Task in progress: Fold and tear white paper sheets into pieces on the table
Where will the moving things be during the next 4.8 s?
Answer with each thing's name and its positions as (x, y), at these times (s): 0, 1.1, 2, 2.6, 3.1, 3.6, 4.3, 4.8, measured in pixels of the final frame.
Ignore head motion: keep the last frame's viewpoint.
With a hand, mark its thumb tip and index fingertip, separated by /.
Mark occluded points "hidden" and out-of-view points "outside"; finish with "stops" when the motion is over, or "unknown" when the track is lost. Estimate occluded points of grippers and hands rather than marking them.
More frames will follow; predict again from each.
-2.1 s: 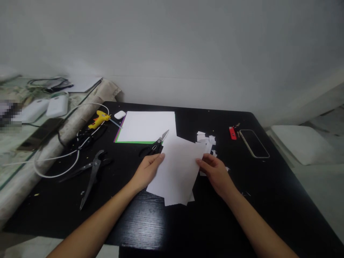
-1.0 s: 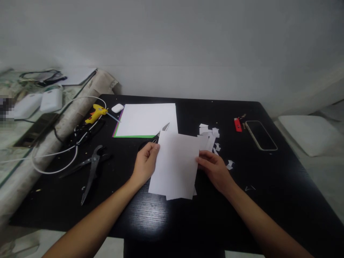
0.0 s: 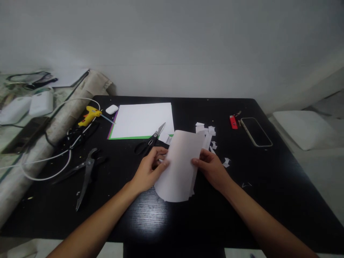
creased white paper sheet: (179, 165) (175, 179) (179, 194) (182, 160) (174, 200) (179, 214) (163, 181) (175, 187)
left hand: (168, 161)/(168, 152) (154, 145)/(159, 159) (147, 142)/(171, 156) (143, 139)/(162, 145) (163, 166)/(165, 163) (178, 178)/(176, 178) (154, 151)/(150, 154) (164, 175)/(164, 176)
right hand: (192, 159)/(194, 158) (216, 161)/(194, 159) (191, 161)/(189, 160) (196, 156)/(195, 152) (192, 169)/(189, 172) (182, 182)/(182, 182) (195, 162)/(197, 165) (193, 153)/(194, 158)

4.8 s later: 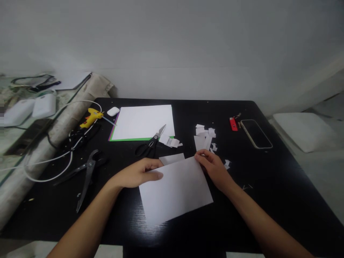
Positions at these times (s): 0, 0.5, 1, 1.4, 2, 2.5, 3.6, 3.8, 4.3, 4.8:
creased white paper sheet: (175, 189) (175, 212) (182, 193) (180, 177) (184, 213) (184, 213) (158, 176) (160, 177) (164, 180) (164, 177)
left hand: (164, 176)/(164, 178) (175, 181)/(172, 184) (162, 174)/(160, 177) (150, 156)/(148, 159) (174, 167)/(171, 172) (178, 169)/(173, 177) (142, 143)/(141, 148) (144, 144)/(144, 148) (151, 148)/(149, 152) (147, 146)/(145, 150)
right hand: (193, 155)/(194, 159) (180, 174)/(183, 174) (193, 157)/(193, 160) (199, 151)/(200, 154) (181, 178)/(183, 179) (179, 176)/(183, 176) (193, 167)/(195, 169) (192, 166)/(194, 168) (193, 166)/(194, 170) (197, 163)/(199, 165)

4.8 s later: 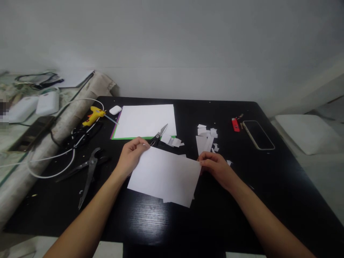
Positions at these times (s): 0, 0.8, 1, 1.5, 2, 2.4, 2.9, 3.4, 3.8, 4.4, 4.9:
creased white paper sheet: (166, 176) (172, 184) (172, 184) (177, 209) (180, 203) (187, 179) (182, 179) (181, 177) (178, 178) (174, 172) (174, 173)
left hand: (149, 145)/(147, 149) (156, 149)/(153, 151) (157, 154)/(155, 156) (171, 179)/(170, 181) (167, 176)/(167, 178) (149, 161)/(149, 162) (162, 158)/(166, 152) (160, 157)/(164, 148) (160, 152)/(160, 148) (150, 151)/(156, 144) (148, 154)/(157, 143)
right hand: (199, 162)/(201, 165) (202, 150)/(194, 155) (193, 161)/(192, 160) (183, 174)/(183, 174) (186, 168)/(186, 165) (199, 153)/(199, 152) (197, 154)/(196, 155) (197, 153)/(196, 155) (194, 158)/(194, 153) (192, 162)/(193, 150) (196, 154)/(195, 151)

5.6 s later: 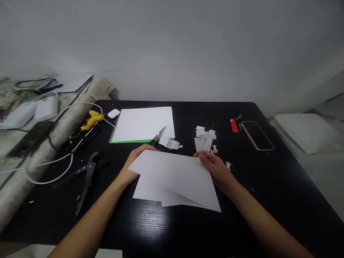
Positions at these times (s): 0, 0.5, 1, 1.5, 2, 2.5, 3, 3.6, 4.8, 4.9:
creased white paper sheet: (175, 178) (177, 162) (177, 161) (178, 160) (178, 161) (172, 198) (182, 219) (175, 207) (168, 218) (167, 217)
left hand: (155, 156)/(157, 152) (156, 151)/(154, 153) (156, 151)/(150, 143) (159, 158)/(158, 150) (157, 156)/(156, 153) (142, 155)/(140, 156) (173, 171)/(169, 170) (164, 164)/(161, 168) (171, 188)/(171, 192) (170, 187)/(169, 190)
right hand: (198, 153)/(194, 158) (207, 147)/(194, 150) (197, 154)/(200, 153) (196, 159)/(199, 152) (200, 156)/(202, 153) (224, 151)/(203, 156) (179, 177)/(177, 177) (183, 178)/(183, 180) (181, 188)/(180, 189) (186, 187)/(186, 188)

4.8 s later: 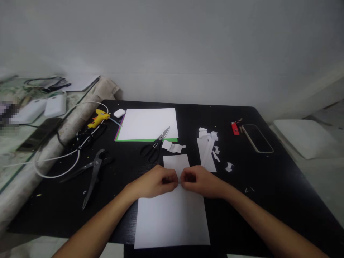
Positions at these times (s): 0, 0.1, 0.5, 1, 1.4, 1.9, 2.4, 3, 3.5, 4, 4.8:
creased white paper sheet: (172, 213) (171, 212) (171, 211) (176, 211) (189, 194) (184, 207) (179, 193) (173, 200) (193, 206) (185, 211) (181, 214)
left hand: (175, 185)/(175, 189) (174, 184)/(173, 187) (174, 182)/(173, 185) (171, 183)/(173, 187) (154, 174)/(154, 176) (169, 171)/(169, 175) (175, 179)/(167, 181) (174, 163)/(183, 159) (177, 168)/(176, 168) (174, 170)/(174, 169) (176, 174)/(174, 178)
right hand: (185, 186)/(184, 187) (189, 184)/(189, 186) (191, 178)/(191, 178) (185, 180)/(186, 182) (201, 167)/(202, 171) (195, 172)/(195, 173) (193, 168)/(192, 158) (188, 173)/(194, 169) (189, 172)/(192, 172) (194, 167)/(192, 164) (176, 176)/(177, 178)

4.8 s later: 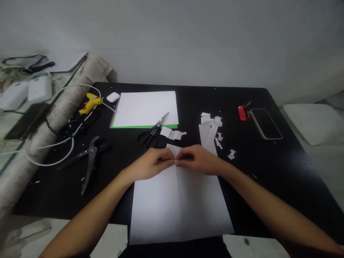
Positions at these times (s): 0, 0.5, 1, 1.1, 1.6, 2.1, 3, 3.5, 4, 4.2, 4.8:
creased white paper sheet: (179, 201) (180, 202) (181, 205) (182, 205) (180, 202) (180, 202) (181, 203) (182, 203) (182, 201) (178, 187) (179, 187)
left hand: (174, 162)/(172, 165) (175, 163)/(173, 167) (176, 160)/(173, 165) (177, 159)/(174, 164) (174, 158)/(171, 163) (173, 155)/(170, 161) (173, 155)/(172, 160) (173, 156)/(172, 160) (173, 155)/(173, 157) (171, 151)/(174, 148) (173, 180)/(175, 157)
right hand: (175, 164)/(176, 166) (176, 164)/(176, 167) (177, 161)/(177, 164) (177, 160)/(177, 163) (178, 160)/(178, 163) (178, 157)/(178, 159) (179, 156)/(179, 159) (180, 155)/(180, 159) (180, 154)/(180, 157) (185, 152)/(180, 145) (183, 175)/(182, 155)

